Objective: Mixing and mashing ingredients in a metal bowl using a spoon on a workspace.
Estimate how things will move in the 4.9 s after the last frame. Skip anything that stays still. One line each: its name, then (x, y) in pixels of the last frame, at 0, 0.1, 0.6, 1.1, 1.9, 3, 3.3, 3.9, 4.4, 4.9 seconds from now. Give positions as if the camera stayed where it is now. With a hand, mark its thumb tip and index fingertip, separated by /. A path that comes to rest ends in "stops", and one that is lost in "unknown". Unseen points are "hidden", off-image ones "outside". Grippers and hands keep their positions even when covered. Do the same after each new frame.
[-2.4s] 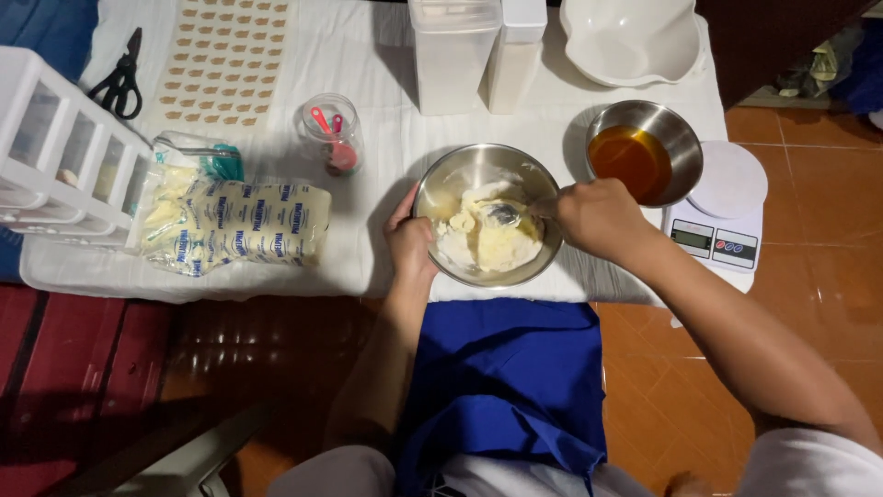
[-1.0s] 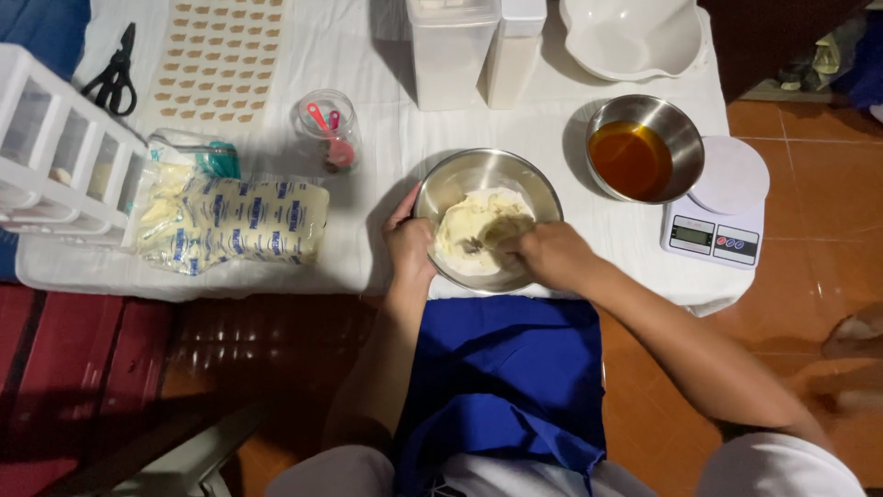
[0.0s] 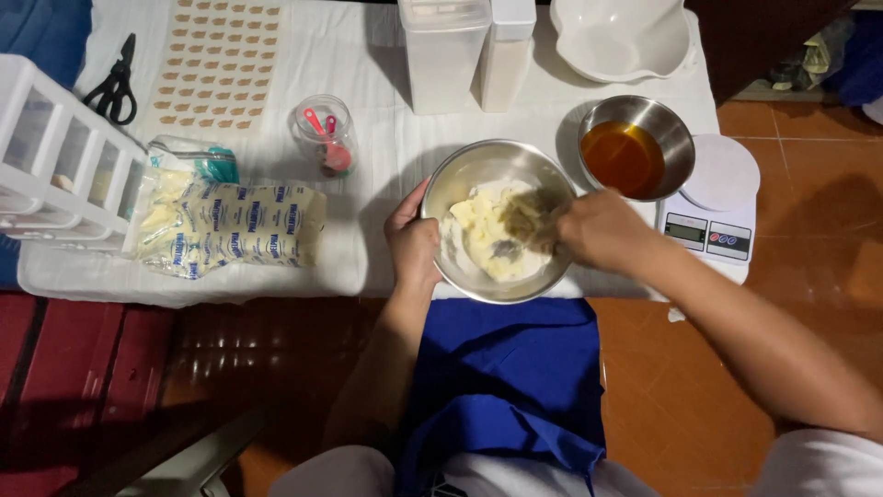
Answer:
large steel mixing bowl: (499, 221) (502, 223) (475, 204) (482, 207) (493, 215) (490, 223) (490, 221) (481, 210) (490, 220) (488, 218)
metal spoon: (526, 240) (529, 228) (531, 234) (509, 236) (529, 206) (527, 250) (526, 235) (521, 248) (499, 221) (501, 213)
left hand: (442, 240)/(427, 183) (441, 239)/(428, 182) (422, 230)/(397, 175) (430, 231)/(406, 178) (434, 235)/(416, 179) (440, 241)/(421, 184) (434, 239)/(417, 182) (429, 230)/(407, 173) (433, 242)/(413, 184) (434, 241)/(412, 186)
right hand: (567, 236)/(577, 246) (578, 221)/(591, 229) (565, 251)/(575, 262) (533, 234)/(517, 231) (564, 200)/(570, 208) (547, 247)/(541, 248) (542, 232)/(537, 233) (548, 246)/(553, 254) (533, 218)/(521, 221) (536, 238)/(528, 234)

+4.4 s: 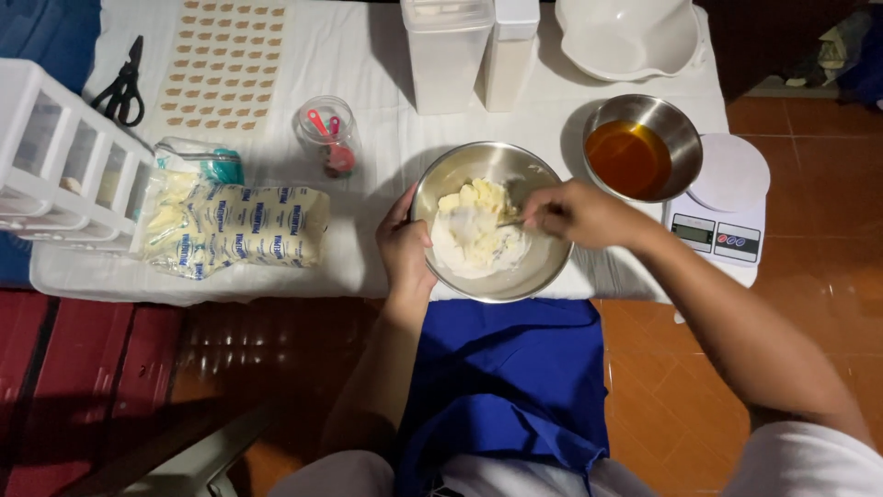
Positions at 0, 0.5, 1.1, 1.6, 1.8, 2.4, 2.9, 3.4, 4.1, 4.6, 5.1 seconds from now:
large steel mixing bowl: (493, 221) (491, 219) (487, 215) (488, 218) (495, 220) (492, 212) (491, 219) (478, 210) (489, 228) stops
metal spoon: (502, 222) (505, 214) (525, 225) (501, 236) (518, 221) (503, 224) (530, 171) (509, 255) (516, 224) (487, 249) (510, 246)
right hand: (536, 220)/(524, 223) (539, 239)/(532, 236) (552, 225)/(538, 228) (538, 235)/(552, 244) (542, 225)/(559, 226) (537, 242)/(521, 238) (575, 179)/(561, 185) (535, 251)/(526, 255) (554, 219)/(544, 224) (519, 261)/(496, 257) (533, 246)/(519, 248)

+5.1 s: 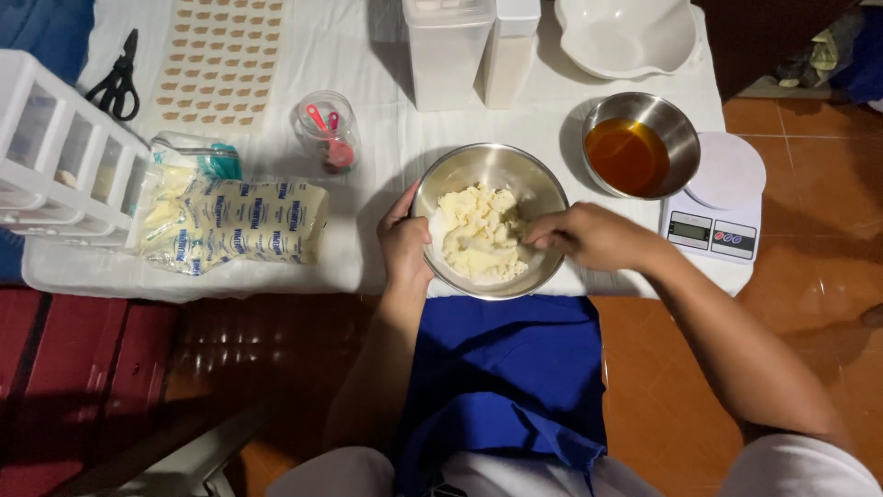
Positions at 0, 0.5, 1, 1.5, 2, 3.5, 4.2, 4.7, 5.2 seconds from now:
metal spoon: (510, 242) (489, 239) (531, 202) (498, 240) (526, 246) (513, 243) (511, 256) (542, 225) (517, 249)
right hand: (534, 242)/(520, 244) (514, 255)/(500, 249) (553, 214)/(544, 207) (526, 254)/(512, 249) (560, 237)/(550, 246) (540, 240)/(528, 242) (536, 263)/(530, 263) (569, 226)/(554, 225) (549, 270)/(533, 272)

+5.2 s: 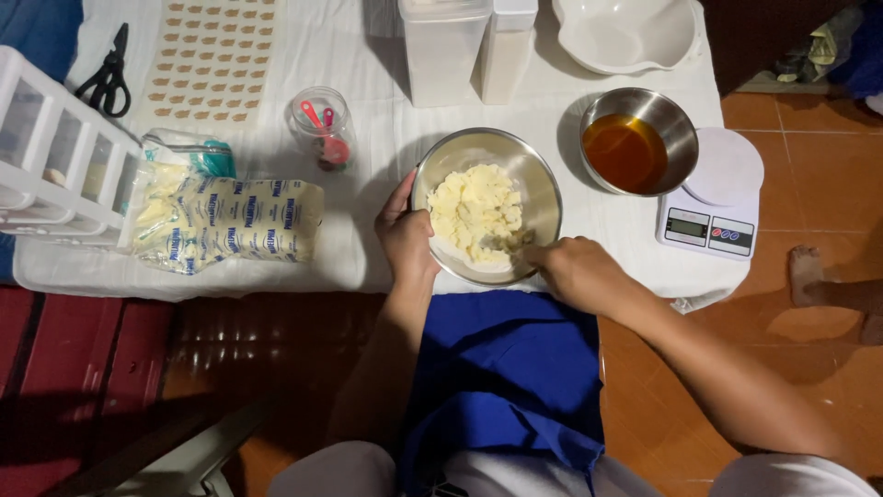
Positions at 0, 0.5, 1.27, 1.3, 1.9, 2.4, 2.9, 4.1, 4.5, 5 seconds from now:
large steel mixing bowl: (486, 207) (490, 211) (498, 221) (498, 221) (480, 204) (484, 201) (485, 201) (485, 219) (469, 204) (480, 212)
metal spoon: (513, 246) (531, 219) (520, 241) (522, 236) (518, 232) (497, 233) (501, 233) (507, 188) (527, 207) (505, 240)
left hand: (433, 230)/(412, 174) (436, 234)/(412, 178) (439, 243)/(424, 184) (439, 243)/(423, 183) (427, 233)/(401, 175) (434, 229)/(409, 172) (426, 228)/(402, 170) (424, 239)/(410, 179) (411, 229)/(388, 173) (424, 229)/(408, 175)
right hand: (546, 267)/(529, 270) (552, 210)/(539, 204) (556, 242)/(542, 243) (561, 238)/(546, 240) (557, 262)/(548, 261) (523, 236)/(503, 237) (518, 255)/(503, 248) (538, 175)/(545, 189) (565, 225)/(560, 223) (520, 239)/(514, 242)

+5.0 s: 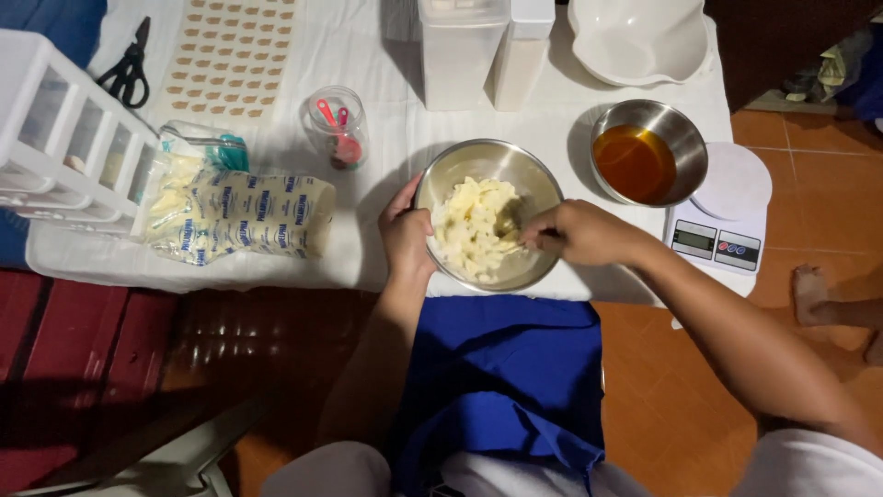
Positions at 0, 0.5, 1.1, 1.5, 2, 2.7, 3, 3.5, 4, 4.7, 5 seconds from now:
large steel mixing bowl: (490, 215) (491, 220) (491, 217) (494, 222) (492, 218) (491, 205) (495, 200) (497, 208) (495, 212) (494, 186) (499, 190)
metal spoon: (515, 244) (529, 203) (495, 261) (541, 195) (503, 251) (537, 200) (528, 248) (509, 224) (517, 247) (535, 241) (511, 239)
left hand: (434, 230)/(420, 176) (433, 237)/(417, 181) (432, 230)/(420, 174) (435, 235)/(423, 178) (436, 233)/(419, 179) (435, 231)/(413, 179) (442, 224)/(418, 171) (441, 232)/(420, 176) (438, 232)/(421, 174) (440, 212)/(417, 156) (445, 219)/(422, 163)
right hand: (530, 243)/(523, 246) (556, 207)/(546, 203) (523, 269)/(510, 273) (585, 202)/(569, 203) (535, 261)/(520, 262) (565, 223)/(552, 220) (544, 269)/(540, 270) (527, 236)/(518, 228) (553, 239)/(539, 239) (559, 253)/(549, 259) (534, 243)/(517, 240)

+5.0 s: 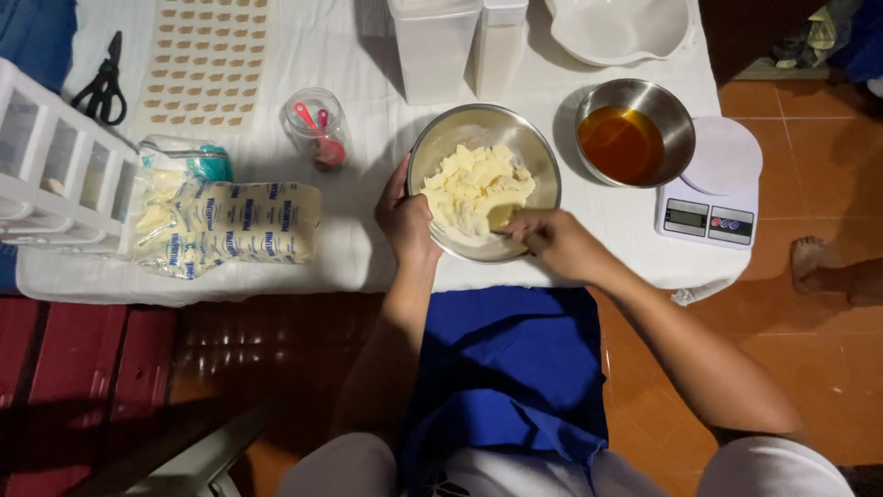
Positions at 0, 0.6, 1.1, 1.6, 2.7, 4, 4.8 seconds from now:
large steel mixing bowl: (484, 182) (486, 188) (481, 192) (483, 190) (481, 180) (499, 193) (502, 194)
metal spoon: (499, 231) (486, 240) (534, 188) (496, 249) (497, 230) (508, 202) (501, 204)
left hand: (432, 215)/(405, 160) (431, 215)/(407, 161) (428, 221)/(402, 169) (435, 220)/(411, 164) (430, 215)/(404, 158) (441, 218)/(424, 158) (441, 216)/(424, 157)
right hand: (523, 233)/(505, 231) (506, 253)/(499, 252) (565, 210)/(560, 210) (515, 257)/(501, 255) (525, 240)/(505, 237) (525, 218)/(509, 211) (530, 225)/(513, 220)

